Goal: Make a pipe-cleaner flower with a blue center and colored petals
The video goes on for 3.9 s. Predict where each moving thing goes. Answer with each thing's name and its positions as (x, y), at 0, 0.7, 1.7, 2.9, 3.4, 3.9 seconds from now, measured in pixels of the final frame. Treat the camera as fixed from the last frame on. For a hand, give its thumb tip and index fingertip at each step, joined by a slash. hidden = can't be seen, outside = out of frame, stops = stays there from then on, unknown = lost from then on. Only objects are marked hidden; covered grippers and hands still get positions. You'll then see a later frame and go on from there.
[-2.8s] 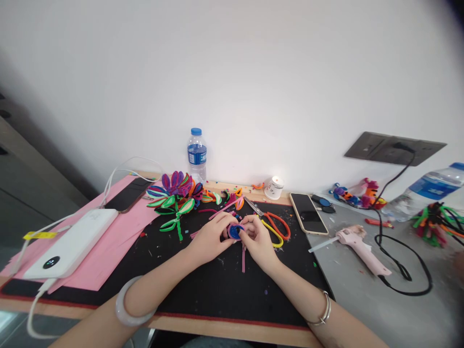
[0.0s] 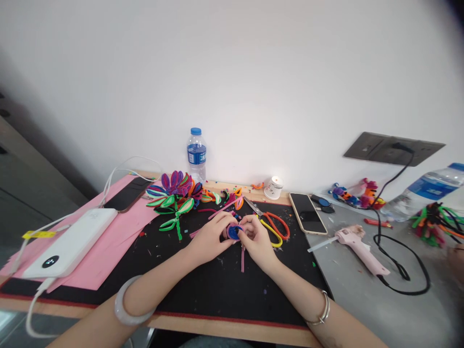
blue flower center with pink pipe cleaner: (233, 232) (235, 226) (222, 208) (223, 215) (223, 216) (229, 218)
pink hot glue gun: (360, 248) (360, 248) (360, 248) (357, 240) (357, 236) (314, 213)
left hand: (235, 239)/(240, 227) (234, 232)/(237, 219) (223, 211)/(217, 202) (224, 212)/(221, 209) (224, 214)/(223, 211) (228, 220)/(230, 214)
right hand: (239, 230)/(242, 226) (241, 227)/(244, 220) (240, 229)/(244, 237) (351, 238)/(363, 234) (351, 240)/(360, 244) (298, 224)/(296, 223)

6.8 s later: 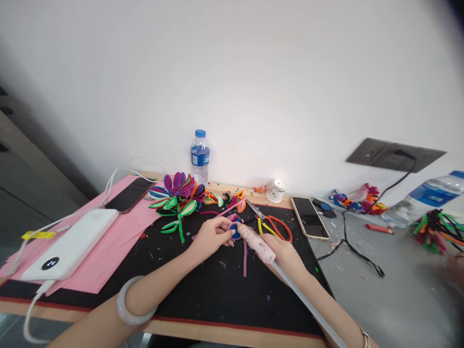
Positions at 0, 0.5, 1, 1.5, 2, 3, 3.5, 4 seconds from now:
pink hot glue gun: (258, 245) (260, 243) (314, 208) (355, 231) (363, 247) stops
orange pipe-cleaner petal: (241, 205) (241, 205) (241, 205) (241, 205) (241, 205) (252, 204) (254, 216) (255, 216)
right hand: (260, 250)/(259, 247) (264, 245)/(259, 238) (308, 220)/(306, 213) (350, 239)/(354, 240) (360, 224)/(358, 224) (257, 206)/(251, 194) (257, 217)/(254, 212) (251, 219)/(252, 217)

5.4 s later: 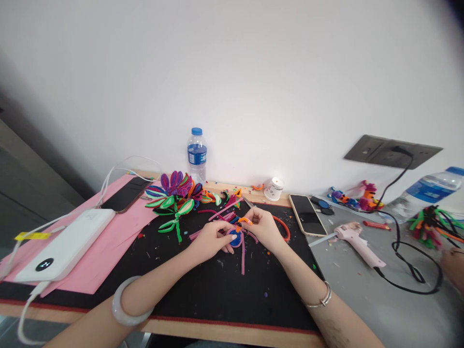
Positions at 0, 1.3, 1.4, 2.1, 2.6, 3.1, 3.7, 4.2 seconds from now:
orange pipe-cleaner petal: (244, 221) (242, 224) (242, 224) (243, 223) (240, 220) (237, 216) stops
right hand: (242, 223)/(248, 223) (240, 223)/(246, 225) (241, 223)/(246, 226) (241, 223)/(246, 225) (242, 221)/(241, 212) (274, 202)/(262, 208) (267, 211)/(275, 221) (260, 221)/(276, 222)

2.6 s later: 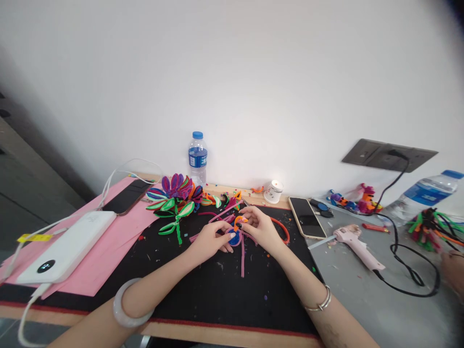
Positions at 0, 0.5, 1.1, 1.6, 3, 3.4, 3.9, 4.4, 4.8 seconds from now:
right hand: (241, 223)/(241, 214) (273, 204)/(261, 210) (266, 214)/(274, 224) (259, 224)/(275, 225) (259, 222)/(276, 225) (260, 224)/(273, 222) (260, 216)/(257, 214) (266, 208)/(258, 216) (257, 215)/(259, 217)

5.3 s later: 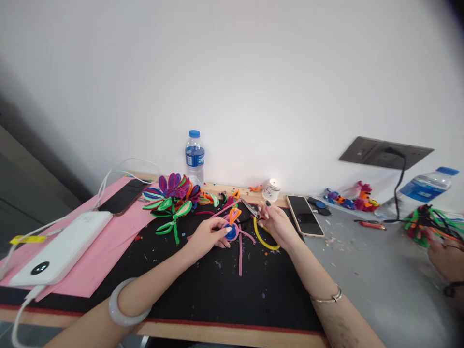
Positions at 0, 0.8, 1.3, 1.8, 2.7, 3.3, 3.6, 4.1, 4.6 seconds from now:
blue flower center with pink pipe cleaner: (231, 232) (230, 231) (231, 231) (231, 231) (231, 230) (234, 238) (234, 242) stops
orange pipe-cleaner petal: (234, 215) (234, 215) (234, 214) (233, 214) (234, 213) (241, 222) (243, 228) stops
left hand: (233, 228)/(230, 229) (232, 228)/(230, 229) (232, 228)/(230, 229) (232, 227)/(230, 228) (233, 227)/(231, 227) (236, 235)/(234, 234) (237, 238)/(236, 236) (238, 238)/(235, 242) (236, 239)/(235, 242)
right hand: (268, 204)/(268, 216) (266, 207)/(264, 210) (273, 204)/(269, 201) (283, 198)/(260, 201) (282, 201)/(280, 225) (243, 227)/(243, 225) (241, 230)/(243, 234) (240, 231)/(242, 238) (239, 234)/(242, 238)

